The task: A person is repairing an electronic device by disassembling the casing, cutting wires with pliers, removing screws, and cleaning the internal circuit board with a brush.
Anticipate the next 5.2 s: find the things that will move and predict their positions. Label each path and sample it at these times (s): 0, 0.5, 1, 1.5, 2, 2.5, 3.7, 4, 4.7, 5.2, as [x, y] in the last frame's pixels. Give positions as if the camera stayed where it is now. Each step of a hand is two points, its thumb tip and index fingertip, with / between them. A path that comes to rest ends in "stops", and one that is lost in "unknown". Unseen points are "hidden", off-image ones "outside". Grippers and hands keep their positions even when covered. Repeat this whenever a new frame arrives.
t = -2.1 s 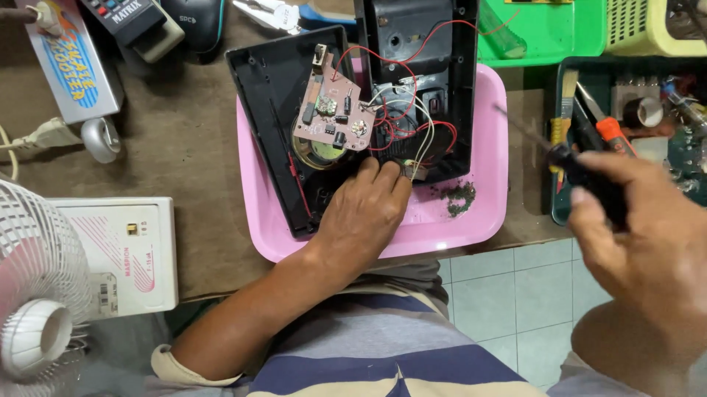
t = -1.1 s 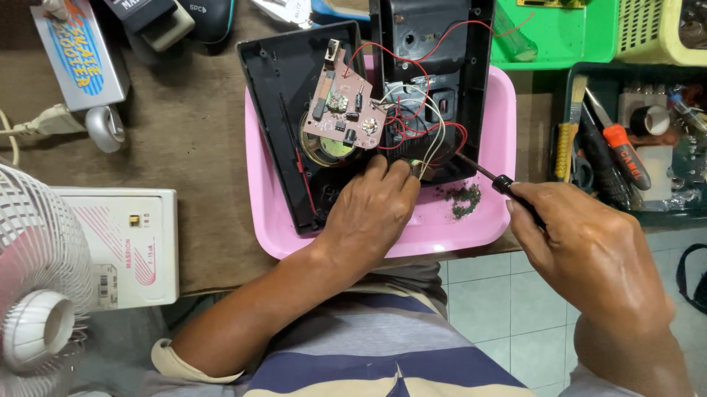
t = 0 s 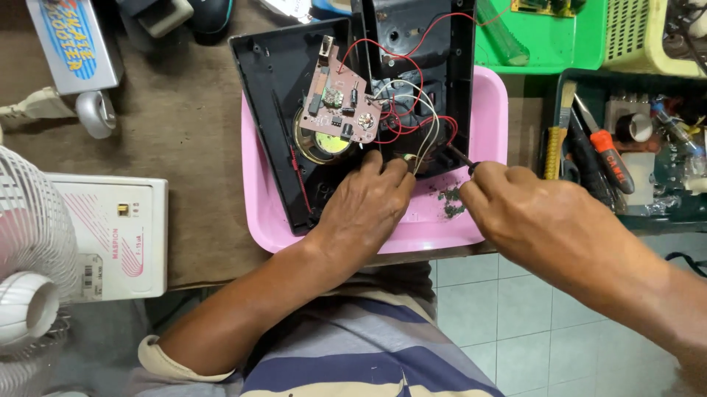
black-handled screwdriver: [477, 171] [486, 162] [478, 158] [468, 163] [485, 164] [466, 162] [482, 157] [480, 157] [490, 159] [479, 173]
right hand: [514, 190]/[493, 197] [507, 175]/[519, 187] [534, 184]/[515, 185] [508, 173]/[507, 188] [481, 175]/[501, 182] [508, 184]/[485, 164] [502, 172]/[508, 170] [522, 180]/[504, 172] [484, 168]/[481, 148] [493, 195]/[461, 160]

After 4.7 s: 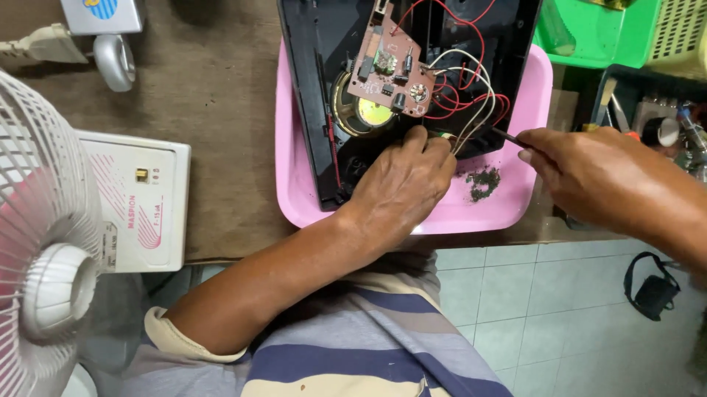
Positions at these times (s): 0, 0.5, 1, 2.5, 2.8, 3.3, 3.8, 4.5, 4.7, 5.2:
black-handled screwdriver: [530, 149] [520, 162] [543, 176] [557, 175] [552, 172] [545, 175] [549, 165] [557, 158] stops
black casing half with battery compartment: [472, 51] [474, 52] [481, 56] [511, 57] stops
left hand: [423, 160]/[432, 175] [424, 160]/[431, 172] [420, 160]/[429, 172] [465, 146]/[462, 160] [459, 149]/[458, 166] stops
right hand: [525, 157]/[519, 136] [532, 186]/[502, 147] [544, 197]/[559, 185] [559, 186]/[586, 175] [554, 181]/[581, 169] [540, 188]/[554, 172] [534, 172]/[539, 158] [542, 154]/[559, 149] [538, 155]/[556, 149] [535, 159]/[550, 151]

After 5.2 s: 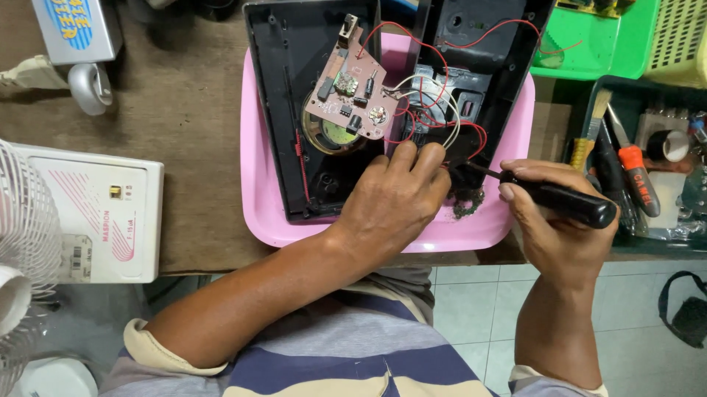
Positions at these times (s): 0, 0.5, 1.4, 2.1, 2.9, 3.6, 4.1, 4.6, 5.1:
black-handled screwdriver: [523, 183] [526, 174] [529, 205] [517, 196] [524, 195] [500, 179] [501, 177] [523, 175] [510, 190]
right hand: [506, 182]/[520, 174] [504, 174]/[520, 164] [511, 212]/[516, 194] [501, 198]/[507, 181] [566, 202]/[623, 166] [616, 199]/[549, 213] [595, 198]/[572, 212] [540, 151]/[579, 160] [504, 210]/[549, 215]

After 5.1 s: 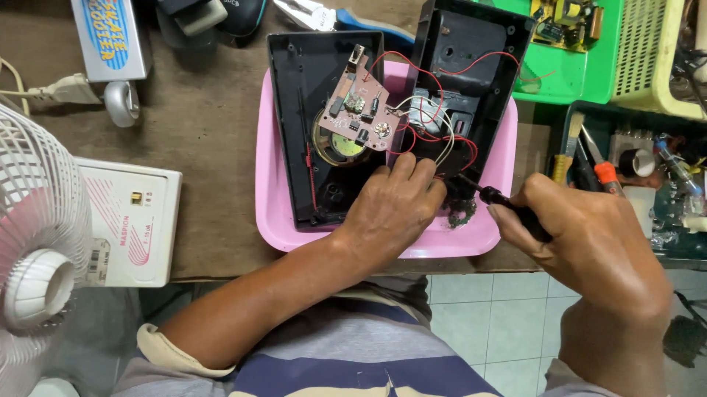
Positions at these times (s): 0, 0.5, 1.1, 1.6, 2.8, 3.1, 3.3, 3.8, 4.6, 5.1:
black-handled screwdriver: [502, 200] [505, 201] [502, 196] [502, 200] [518, 195] [520, 197] [522, 199] [528, 190] [509, 195] [512, 197]
left hand: [420, 183]/[421, 201] [418, 183]/[421, 202] [421, 184]/[421, 202] [420, 183]/[421, 202] [370, 223]/[368, 215] [299, 199]/[266, 157] [272, 184]/[242, 142] [267, 179]/[249, 147] [271, 183]/[256, 145] [285, 194]/[261, 159]
right hand: [497, 217]/[538, 221] [513, 232]/[526, 215] [533, 233]/[510, 212] [501, 220]/[521, 208] [526, 186]/[542, 183] [528, 195]/[540, 186] [517, 204]/[532, 193] [525, 196]/[541, 187] [527, 190]/[532, 184] [526, 185]/[536, 188]

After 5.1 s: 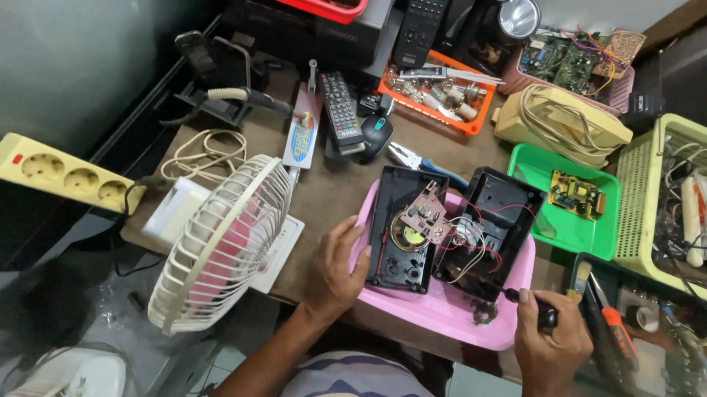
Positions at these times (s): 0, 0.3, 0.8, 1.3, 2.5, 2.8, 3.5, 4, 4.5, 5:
left hand: [367, 249]/[361, 224] [440, 296]/[448, 290] [485, 302]/[483, 302] [490, 289]/[494, 291] [485, 287]/[490, 290] [484, 288]/[491, 288] [476, 291]/[489, 286] [473, 298]/[482, 287] [470, 300]/[481, 278] [470, 299]/[482, 281]
right hand: [528, 292]/[536, 296] [527, 289]/[536, 296] [522, 298]/[531, 300] [556, 305]/[544, 294] [538, 286]/[524, 303] [605, 297]/[571, 290] [527, 297]/[511, 309] [556, 298]/[522, 307] [597, 308]/[553, 326] [563, 303]/[534, 322]

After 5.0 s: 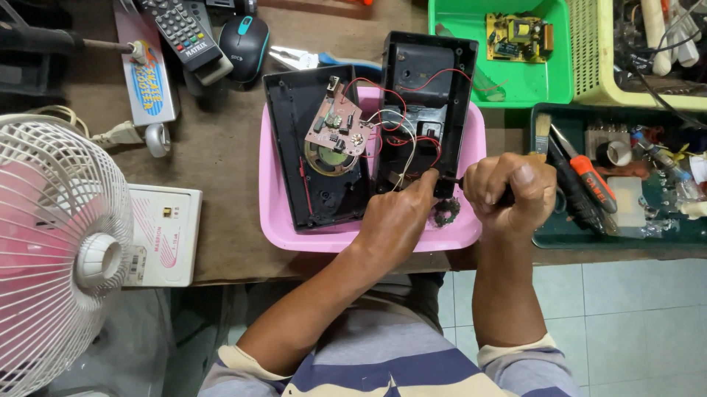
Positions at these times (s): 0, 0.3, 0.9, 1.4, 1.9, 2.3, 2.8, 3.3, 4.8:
black-handled screwdriver: [466, 183] [461, 184] [475, 174] [478, 176] [467, 180] [465, 180] [462, 183] [481, 174] [470, 203]
right hand: [520, 170]/[494, 204] [508, 183]/[489, 213] [548, 124]/[513, 170] [562, 134]/[515, 176] [555, 151]/[503, 192] [544, 152]/[498, 191] [519, 176]/[490, 209] [566, 128]/[524, 169] [565, 248]/[498, 238]

